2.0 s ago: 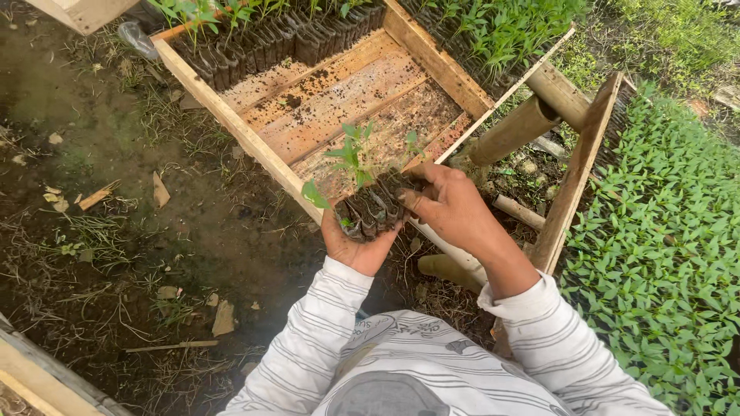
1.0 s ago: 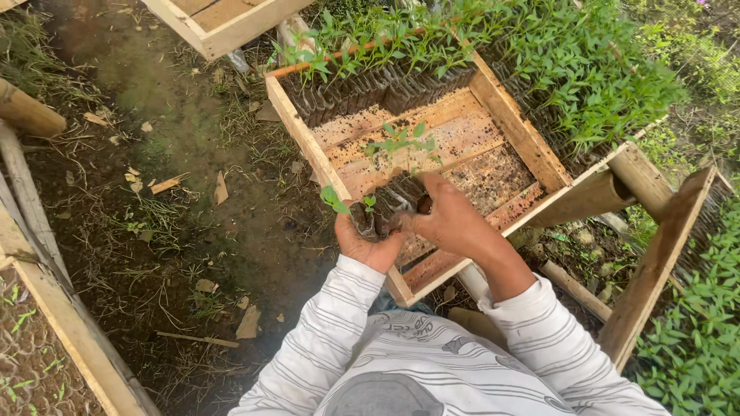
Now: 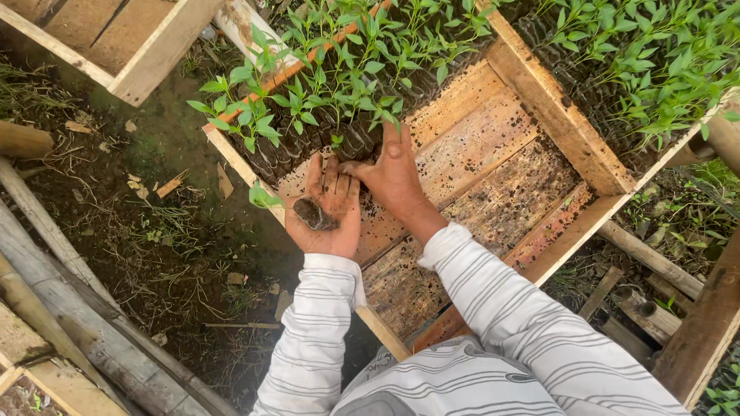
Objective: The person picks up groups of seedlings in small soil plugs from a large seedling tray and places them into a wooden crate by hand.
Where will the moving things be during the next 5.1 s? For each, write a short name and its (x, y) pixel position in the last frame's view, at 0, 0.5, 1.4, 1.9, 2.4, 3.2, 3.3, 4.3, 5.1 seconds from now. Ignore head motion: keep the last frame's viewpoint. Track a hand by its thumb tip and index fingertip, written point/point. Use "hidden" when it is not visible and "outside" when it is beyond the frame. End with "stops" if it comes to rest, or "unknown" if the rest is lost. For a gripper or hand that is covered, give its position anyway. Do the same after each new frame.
single seedling in soil plug: (312, 214) (307, 200) (315, 249) (413, 314) (478, 368) outside outside outside outside
left hand: (297, 192)/(315, 154) (283, 178)/(310, 145) (302, 226)/(316, 225) (420, 294)/(409, 300) (494, 350)/(492, 364) outside outside outside outside/(475, 391)
right hand: (348, 165)/(385, 114) (381, 135)/(375, 123) (419, 141)/(417, 118) outside outside outside outside outside outside

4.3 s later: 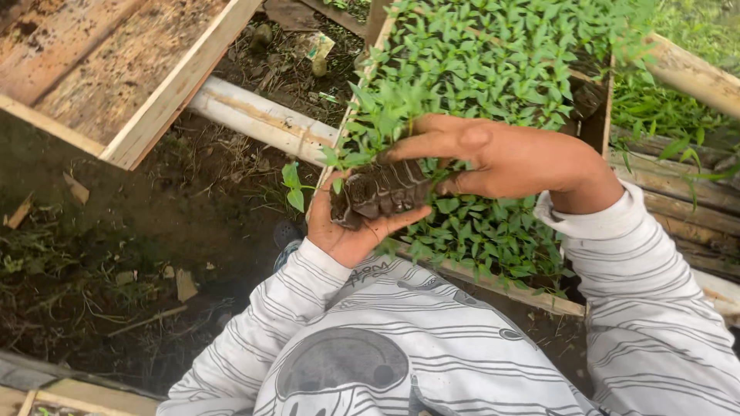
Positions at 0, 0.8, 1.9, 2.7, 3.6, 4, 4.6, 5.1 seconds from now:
single seedling in soil plug: (341, 208) (86, 172) hidden hidden hidden hidden hidden hidden
bunch of seedlings in soil plugs: (384, 187) (96, 139) (162, 105) (345, 171) (397, 144) (409, 152) (234, 149) (18, 75)
single seedling in soil plug: hidden hidden hidden (638, 114) (577, 104) hidden hidden hidden
left hand: (354, 166)/(383, 158) (41, 138)/(97, 106) (153, 87)/(185, 66) (347, 151)/(364, 143) (392, 130)/(407, 120) (393, 130)/(420, 122) (202, 147)/(229, 119) (27, 76)/(59, 70)
right hand: (441, 181)/(383, 151) (85, 102)/(90, 94) (151, 111)/(132, 87) (650, 136)/(654, 128) (516, 163)/(520, 165) (562, 115)/(549, 111) (239, 128)/(248, 106) outside

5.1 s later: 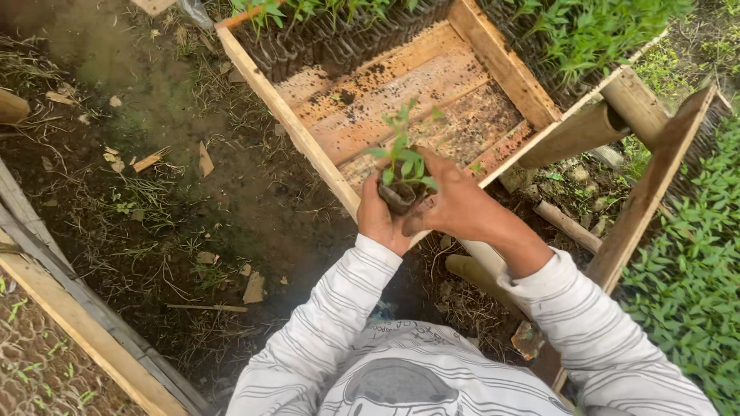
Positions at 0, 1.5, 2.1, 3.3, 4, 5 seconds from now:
bunch of seedlings in soil plugs: (401, 191) (300, 69) (304, 74) hidden hidden hidden
left hand: (376, 171)/(387, 165) (259, 61)/(262, 50) (271, 51)/(273, 54) (562, 305)/(572, 285) (628, 386)/(640, 368) outside
right hand: (384, 212)/(393, 155) (314, 103)/(318, 90) (337, 92)/(335, 79) outside outside/(714, 413) outside

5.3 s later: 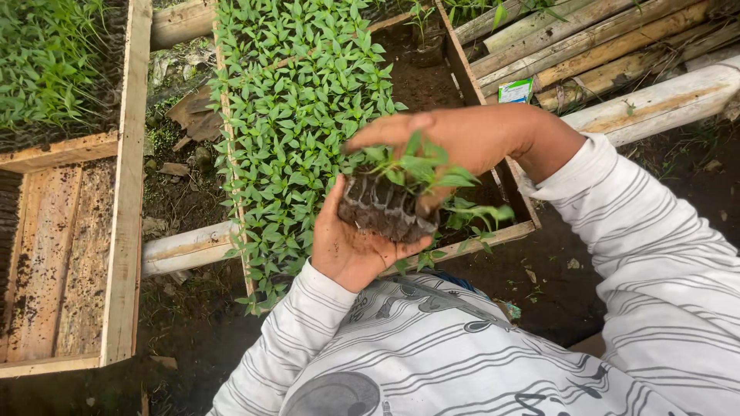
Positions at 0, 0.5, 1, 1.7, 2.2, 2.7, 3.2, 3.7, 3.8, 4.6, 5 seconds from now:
bunch of seedlings in soil plugs: (387, 206) (326, 207) (284, 234) (91, 312) (17, 380) outside outside outside outside outside outside
left hand: (339, 175)/(394, 170) (266, 206)/(321, 182) (233, 249)/(272, 209) (70, 325)/(75, 292) (2, 387)/outside outside outside/(2, 415) outside outside outside/(32, 402) outside
right hand: (422, 198)/(349, 140) (360, 192)/(356, 171) (289, 207)/(296, 170) (63, 316)/(77, 263) outside/(4, 330) outside (5, 334)/outside outside outside outside outside

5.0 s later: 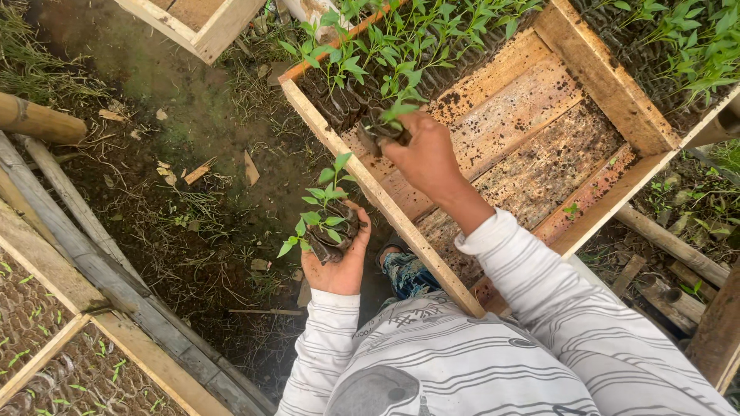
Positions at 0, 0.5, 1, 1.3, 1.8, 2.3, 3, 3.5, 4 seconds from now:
bunch of seedlings in soil plugs: (331, 231) (319, 226) (326, 220) (322, 239) (312, 237) (315, 233) (314, 229) (393, 168) (504, 272)
left hand: (309, 222)/(327, 199) (302, 222)/(314, 195) (301, 217)/(309, 197) (305, 229)/(313, 209) (298, 226)/(305, 204) (298, 221)/(308, 194) (302, 211)/(315, 180) (381, 164)/(396, 136) (468, 242)/(487, 238)
right hand: (382, 151)/(381, 135) (372, 143)/(377, 121) (350, 192)/(340, 176) (369, 187)/(361, 175) (358, 142)/(361, 128) (383, 136)/(385, 120) (465, 51)/(486, 63) (519, 98)/(511, 80) (553, 296)/(550, 281)

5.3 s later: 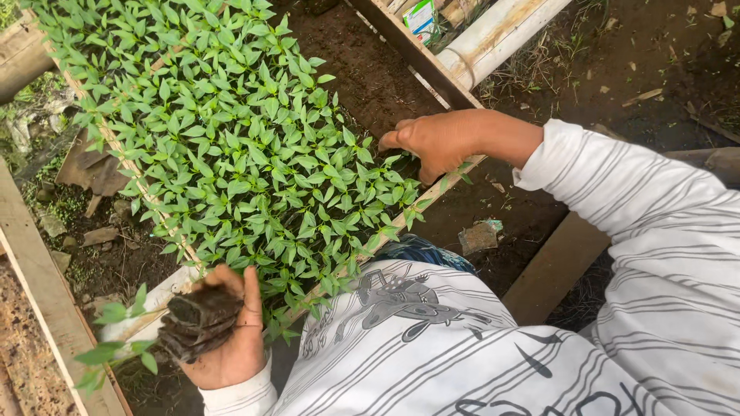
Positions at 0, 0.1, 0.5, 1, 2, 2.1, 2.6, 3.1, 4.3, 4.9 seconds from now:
bunch of seedlings in soil plugs: (200, 321) (207, 313) (215, 297) (276, 339) outside outside outside outside outside outside
bunch of seedlings in soil plugs: (405, 165) (404, 167) (403, 150) (279, 286) outside outside outside outside outside outside
left hand: (172, 317)/(192, 291) (178, 306)/(204, 281) (174, 314)/(230, 258) (222, 286)/(282, 259) outside outside outside outside outside outside
right hand: (425, 183)/(380, 145) (426, 186)/(380, 148) (422, 161)/(374, 133) (309, 260)/(219, 317) outside outside outside outside outside outside

